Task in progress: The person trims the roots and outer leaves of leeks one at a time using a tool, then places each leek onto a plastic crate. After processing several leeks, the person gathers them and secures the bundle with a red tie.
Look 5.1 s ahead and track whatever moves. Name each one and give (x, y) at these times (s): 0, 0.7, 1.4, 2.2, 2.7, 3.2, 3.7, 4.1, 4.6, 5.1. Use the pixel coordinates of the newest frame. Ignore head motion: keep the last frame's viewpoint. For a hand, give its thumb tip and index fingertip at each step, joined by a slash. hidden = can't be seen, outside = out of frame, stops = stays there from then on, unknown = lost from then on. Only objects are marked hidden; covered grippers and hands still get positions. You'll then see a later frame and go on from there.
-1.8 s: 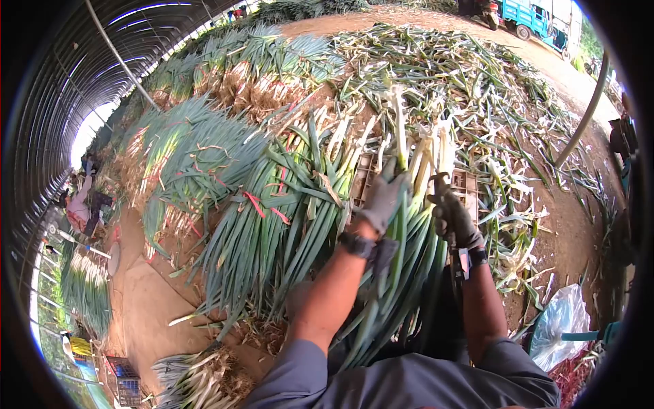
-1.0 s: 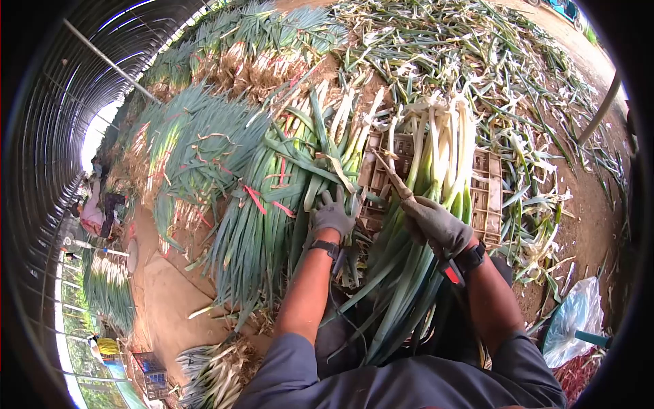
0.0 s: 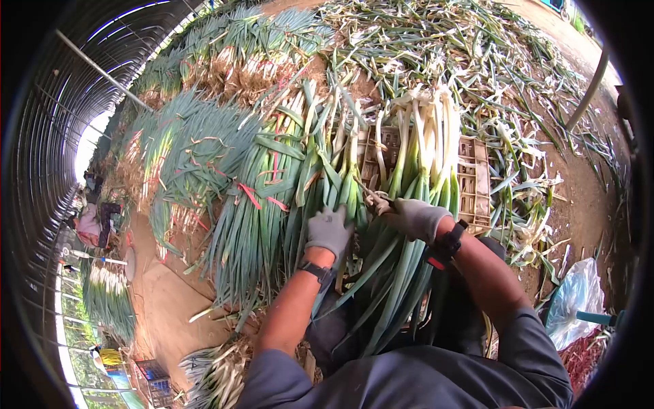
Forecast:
trimming knife: (374, 197) (365, 173) (375, 170) (405, 159) (398, 170) (377, 184) (387, 171) (378, 211) (365, 211) (357, 200)
leek: (349, 186) (348, 167) (357, 210) (351, 181) (376, 171) stops
leek: hidden hidden hidden hidden (338, 168) (335, 167) (344, 157) (356, 181) (344, 201) (348, 198)
left hand: (350, 227)/(342, 206) (352, 177)/(342, 169) (363, 229)/(360, 212) (354, 197)/(347, 176) (369, 196)/(366, 187) (343, 181)/(332, 172) (347, 161)/(339, 155) (358, 186)/(348, 178) (349, 212)/(339, 198) (361, 209)/(349, 196)
right hand: (381, 211)/(397, 222) (367, 181)/(381, 199) (370, 176)/(378, 185) (419, 168)/(411, 188) (402, 180)/(405, 201) (382, 196)/(394, 215) (393, 183)/(395, 206) (385, 228)/(397, 242) (374, 228)/(395, 236) (357, 208)/(381, 219)

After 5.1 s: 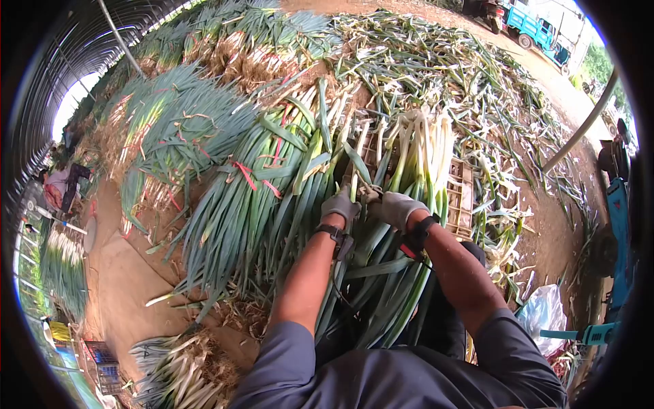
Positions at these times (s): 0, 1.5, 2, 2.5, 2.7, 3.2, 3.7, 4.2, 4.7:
trimming knife: (368, 191) (368, 187) (379, 167) (434, 157) (420, 154) (396, 163) (398, 160) (397, 159) (407, 158)
leek: (354, 191) (344, 218) (345, 208) (384, 167) (393, 182) (377, 179) stops
leek: hidden hidden hidden (363, 144) (363, 144) (350, 153) (352, 155) (352, 152) (337, 85)
left hand: (360, 205)/(349, 192) (349, 237)/(340, 219) (348, 232)/(342, 212) (389, 171)/(377, 155) (395, 191)/(387, 182) (339, 176)/(327, 169) (341, 180)/(326, 172) (332, 167)/(324, 161) (315, 95)/(305, 87)
right hand: (369, 197)/(386, 213) (369, 194)/(381, 210) (377, 170)/(384, 192) (436, 164)/(425, 180) (423, 164)/(414, 181) (403, 170)/(401, 194) (405, 169)/(404, 196) (403, 170)/(402, 194) (413, 174)/(406, 190)

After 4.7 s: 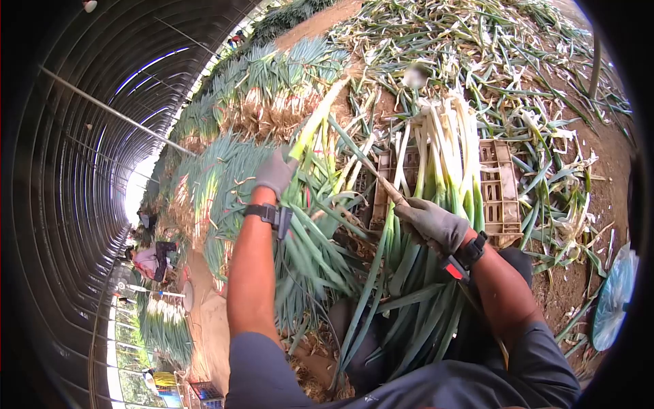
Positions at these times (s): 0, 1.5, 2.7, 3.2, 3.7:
trimming knife: (390, 190) (370, 221) (394, 234) (407, 219) (400, 209)
leek: (298, 148) (336, 246) (314, 237) (344, 230) (354, 232)
left hand: (294, 159)/(286, 153) (381, 240)/(383, 225) (377, 228)/(367, 201) (401, 224)/(389, 200) (402, 226)/(398, 213)
right hand: (397, 207)/(403, 221) (366, 230)/(386, 230) (407, 243)/(412, 250) (427, 235)/(425, 255) (397, 216)/(410, 221)

